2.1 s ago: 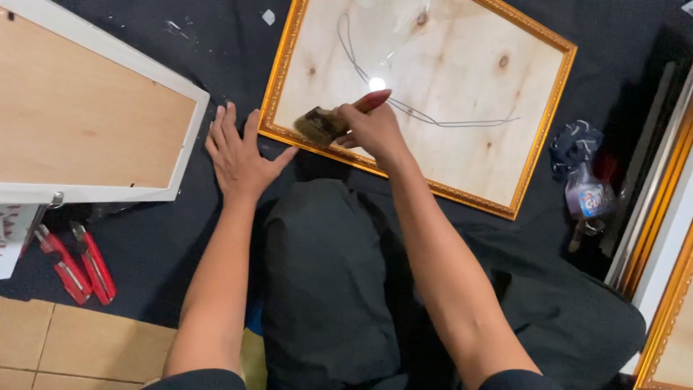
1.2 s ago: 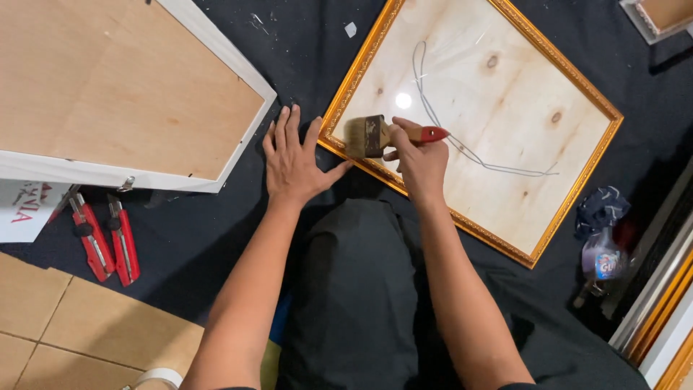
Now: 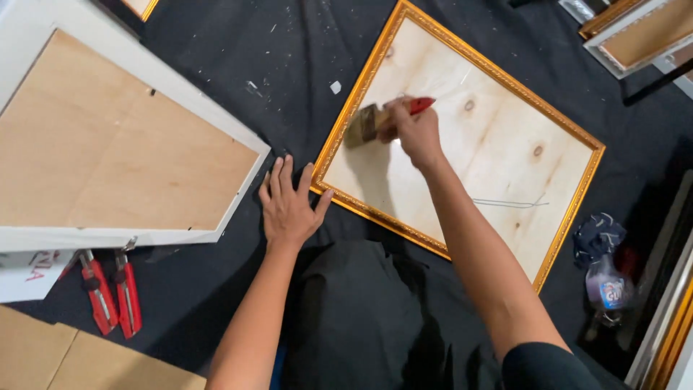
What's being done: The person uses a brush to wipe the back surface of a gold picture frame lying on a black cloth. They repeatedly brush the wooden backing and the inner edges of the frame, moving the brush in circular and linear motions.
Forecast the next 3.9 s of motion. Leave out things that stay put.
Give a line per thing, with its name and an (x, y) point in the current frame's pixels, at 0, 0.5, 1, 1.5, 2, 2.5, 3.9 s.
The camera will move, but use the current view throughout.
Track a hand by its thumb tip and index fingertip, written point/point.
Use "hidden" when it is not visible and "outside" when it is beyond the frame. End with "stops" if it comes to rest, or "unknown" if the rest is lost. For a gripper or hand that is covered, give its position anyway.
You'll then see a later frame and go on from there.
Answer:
paintbrush with red-tipped wooden handle: (387, 118) (430, 56) (437, 39) (341, 164) (360, 104) (344, 142) (431, 4)
left hand: (331, 191)/(309, 166) (331, 191)/(308, 165) (331, 192)/(307, 166) (333, 190)/(310, 167) (340, 198)/(298, 160) stops
right hand: (389, 107)/(383, 110) (433, 53)/(434, 57) (444, 30)/(446, 36) (339, 157)/(331, 162) (350, 108)/(346, 103) (331, 146)/(331, 145) outside

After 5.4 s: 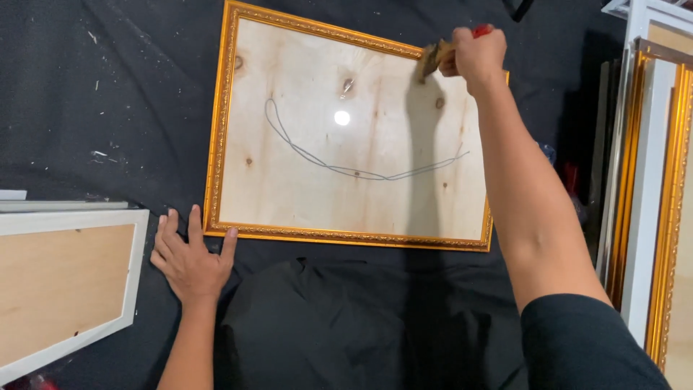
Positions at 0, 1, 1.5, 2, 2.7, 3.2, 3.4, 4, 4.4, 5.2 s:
paintbrush with red-tipped wooden handle: (450, 50) (327, 21) (296, 14) (267, 8) (249, 23) (248, 15) (242, 56) (224, 210) (257, 202) (235, 237)
left hand: (232, 231)/(193, 209) (235, 228)/(196, 209) (236, 228)/(198, 208) (233, 230)/(196, 207) (233, 231)/(196, 207) (235, 231)/(198, 207) (240, 233)/(195, 208) (254, 237)/(179, 208) (253, 241)/(189, 207) (253, 242)/(192, 209)
right hand: (464, 34)/(467, 45) outside/(305, 9) unknown

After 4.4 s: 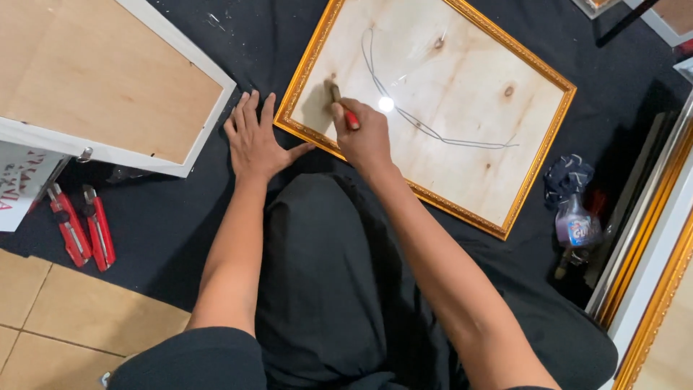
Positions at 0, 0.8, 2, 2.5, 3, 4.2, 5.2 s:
paintbrush with red-tipped wooden handle: (341, 105) (311, 129) (414, 175) (451, 194) (473, 190) (516, 205) (539, 220)
left hand: (315, 147)/(273, 94) (313, 149)/(274, 98) (319, 143)/(275, 97) (317, 142)/(276, 97) (316, 140)/(279, 97) (310, 139)/(275, 96) (303, 138)/(272, 97)
right hand: (332, 111)/(330, 110) (312, 123)/(312, 120) (420, 173)/(419, 163) (451, 204)/(449, 190) (468, 200)/(462, 187) (508, 211)/(502, 204) (540, 222)/(536, 216)

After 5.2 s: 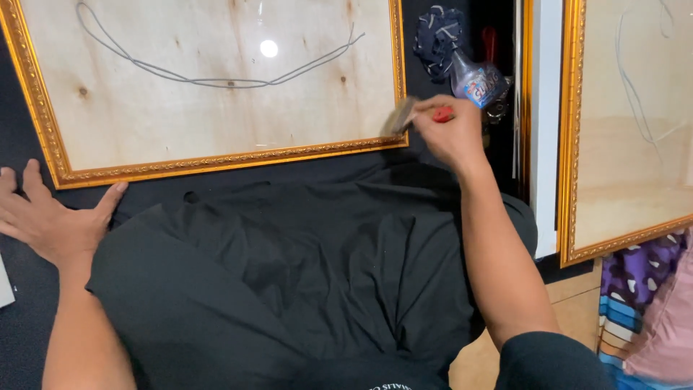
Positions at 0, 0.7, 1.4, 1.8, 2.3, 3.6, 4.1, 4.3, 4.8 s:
paintbrush with red-tipped wooden handle: (418, 116) (437, 107) (416, 135) (420, 97) (403, 120) (355, 119) (372, 118) (333, 128) (365, 105)
right hand: (419, 118)/(414, 113) (434, 116)/(427, 108) (422, 125)/(417, 122) (422, 103)/(416, 98) (413, 110)/(398, 114) (360, 107)/(364, 121) (367, 106)/(376, 122) (336, 115)/(341, 126) (359, 93)/(365, 112)

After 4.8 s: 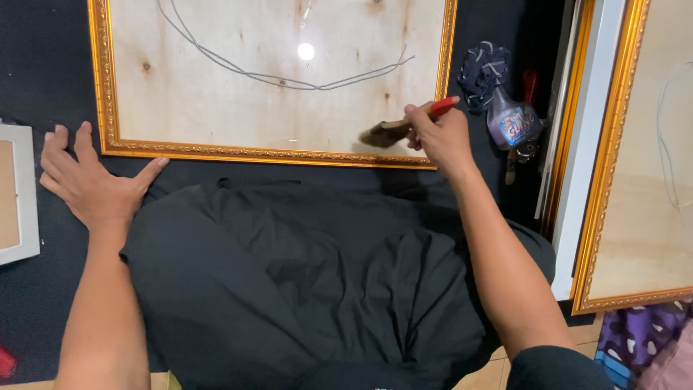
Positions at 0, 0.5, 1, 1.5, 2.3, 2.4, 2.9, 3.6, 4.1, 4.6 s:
paintbrush with red-tipped wooden handle: (408, 124) (400, 131) (333, 125) (255, 98) (136, 96) (159, 90) (123, 99) (127, 27) outside outside
left hand: (163, 154)/(85, 125) (163, 155)/(85, 127) (164, 157)/(82, 127) (167, 159)/(84, 126) (167, 157)/(86, 123) (166, 156)/(85, 124) (169, 158)/(86, 123) (148, 149)/(86, 123) (133, 148)/(93, 126) (130, 145)/(85, 123)
right hand: (405, 111)/(407, 130) (400, 119)/(400, 137) (332, 112)/(339, 140) (248, 86)/(258, 102) (130, 83)/(145, 105) (134, 73)/(149, 98) (119, 95)/(127, 93) (114, 8)/(123, 19) outside outside

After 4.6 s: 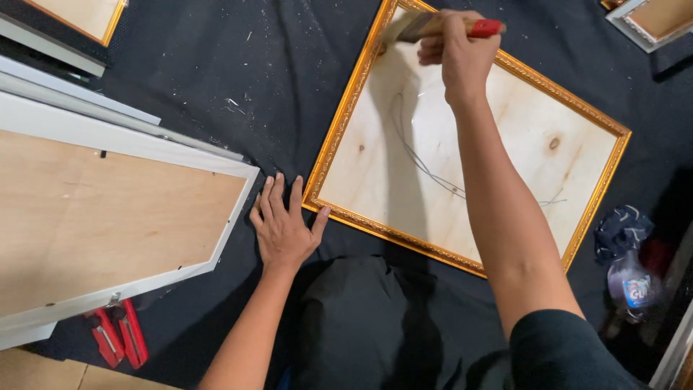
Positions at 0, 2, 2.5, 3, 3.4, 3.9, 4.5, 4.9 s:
paintbrush with red-tipped wooden handle: (444, 27) hidden (445, 23) (641, 151) (585, 259) (612, 255) (519, 254) (512, 207)
left hand: (326, 209)/(296, 179) (332, 208)/(305, 180) (329, 207)/(304, 179) (328, 206)/(303, 181) (331, 210)/(301, 181) (363, 198)/(362, 172) (528, 270)/(522, 240) (527, 218)/(513, 202)

